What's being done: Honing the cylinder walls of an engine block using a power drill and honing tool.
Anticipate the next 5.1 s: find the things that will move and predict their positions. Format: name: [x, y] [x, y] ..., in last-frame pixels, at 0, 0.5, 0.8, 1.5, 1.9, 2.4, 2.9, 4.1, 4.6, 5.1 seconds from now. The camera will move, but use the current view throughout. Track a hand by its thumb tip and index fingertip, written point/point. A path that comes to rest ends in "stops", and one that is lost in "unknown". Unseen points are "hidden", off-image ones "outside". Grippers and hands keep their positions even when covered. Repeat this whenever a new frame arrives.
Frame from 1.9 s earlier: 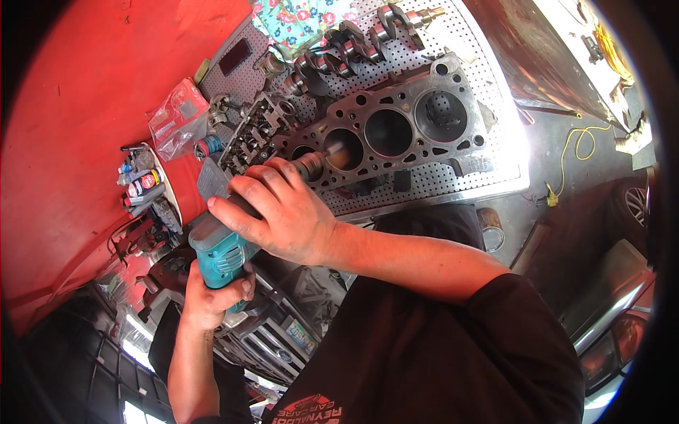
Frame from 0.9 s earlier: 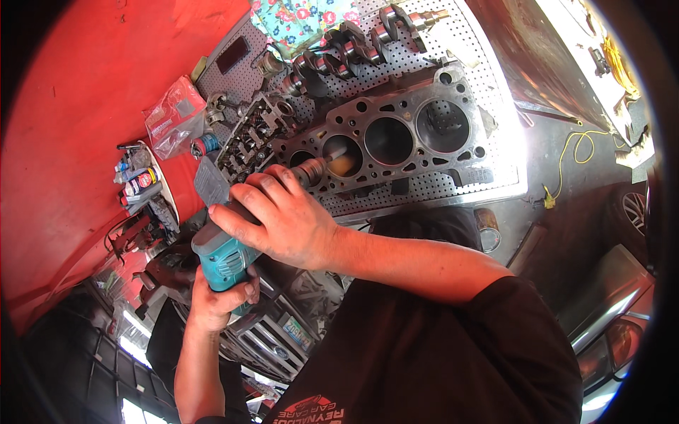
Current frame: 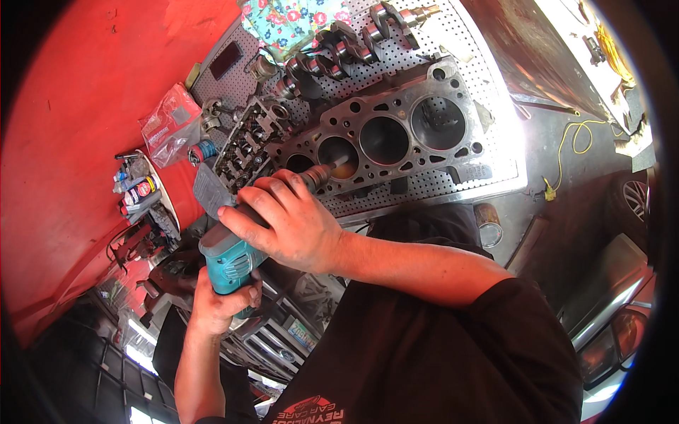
teal power drill with honing attachment: [247, 229] [239, 220] [248, 225] [249, 242] [245, 240] [257, 250] [252, 240] [256, 238] [241, 233] [235, 228]
left hand: [258, 292]/[257, 272] [250, 281]/[248, 259] [256, 289]/[256, 267] [254, 300]/[251, 279] [247, 299]/[242, 272] [266, 306]/[264, 288] [260, 299]/[257, 277] [256, 299]/[256, 280] [249, 296]/[248, 275] [244, 293]/[244, 268]
right hand: [257, 234]/[229, 212] [248, 221]/[217, 198] [257, 225]/[228, 203] [253, 252]/[226, 231] [248, 250]/[218, 229] [261, 258]/[231, 241] [255, 248]/[226, 228] [262, 239]/[232, 215] [250, 237]/[218, 212] [242, 232]/[214, 206]

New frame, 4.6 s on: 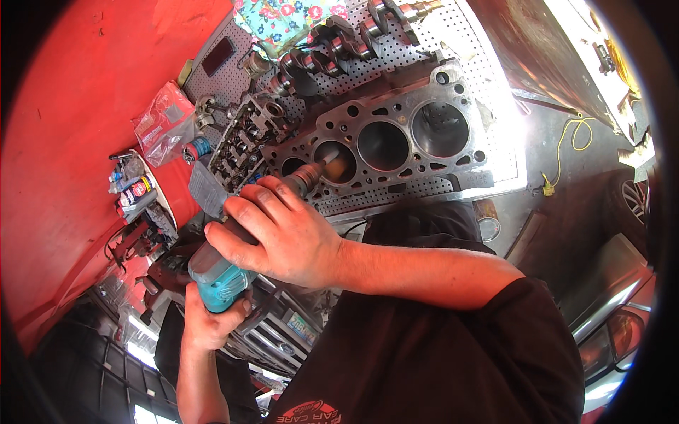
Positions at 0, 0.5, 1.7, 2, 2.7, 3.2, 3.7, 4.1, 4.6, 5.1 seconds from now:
teal power drill with honing attachment: [238, 245] [231, 241] [247, 242] [264, 247] [275, 235] [306, 203] [307, 194] [306, 187] [305, 187] [279, 219]
left hand: [248, 305]/[247, 285] [243, 303]/[242, 278] [257, 302]/[256, 283] [269, 304]/[268, 290] [280, 286]/[279, 279] [307, 254]/[302, 245] [308, 242]/[302, 235] [305, 238]/[300, 231] [302, 235]/[298, 229] [276, 272]/[275, 257]
right hand: [246, 250]/[213, 229] [238, 246]/[208, 223] [254, 247]/[223, 226] [268, 250]/[238, 233] [281, 231]/[258, 217] [314, 199]/[296, 177] [317, 192]/[304, 162] [317, 188]/[304, 155] [318, 189]/[305, 150] [287, 218]/[266, 198]

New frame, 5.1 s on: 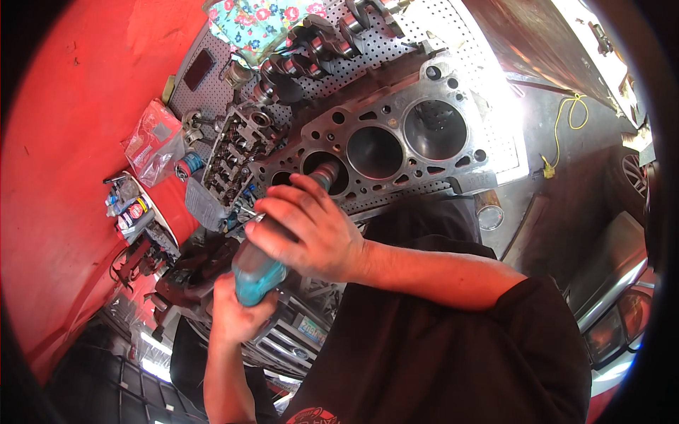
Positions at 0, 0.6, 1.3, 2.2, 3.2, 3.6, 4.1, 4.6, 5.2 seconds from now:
teal power drill with honing attachment: [273, 242] [248, 272] [260, 288] [240, 274] [262, 285] [250, 279] [233, 270] [263, 280] [264, 273]
left hand: [276, 294]/[274, 279] [252, 325]/[245, 305] [266, 339]/[258, 315] [253, 327]/[241, 297] [265, 338]/[253, 307] [260, 332]/[250, 305] [243, 328]/[229, 294] [264, 334]/[258, 308] [263, 325]/[260, 307]
right hand: [280, 241]/[255, 224] [253, 276]/[222, 264] [261, 295]/[230, 281] [248, 276]/[215, 256] [270, 285]/[238, 268] [259, 280]/[227, 260] [241, 273]/[206, 252] [269, 278]/[239, 260] [270, 271]/[242, 253]

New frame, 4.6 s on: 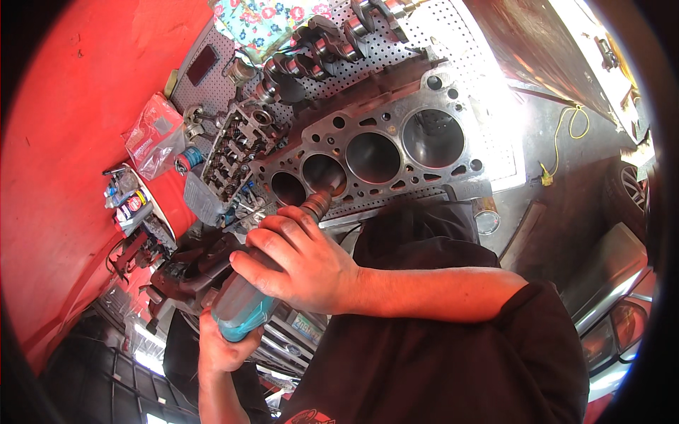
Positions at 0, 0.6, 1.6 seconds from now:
teal power drill with honing attachment: [260, 277] [262, 270] [294, 212]
left hand: [259, 330]/[254, 304] [259, 321]/[257, 303] [290, 264]/[287, 250]
right hand: [266, 276]/[238, 257] [268, 268]/[241, 250] [312, 217]/[289, 178]

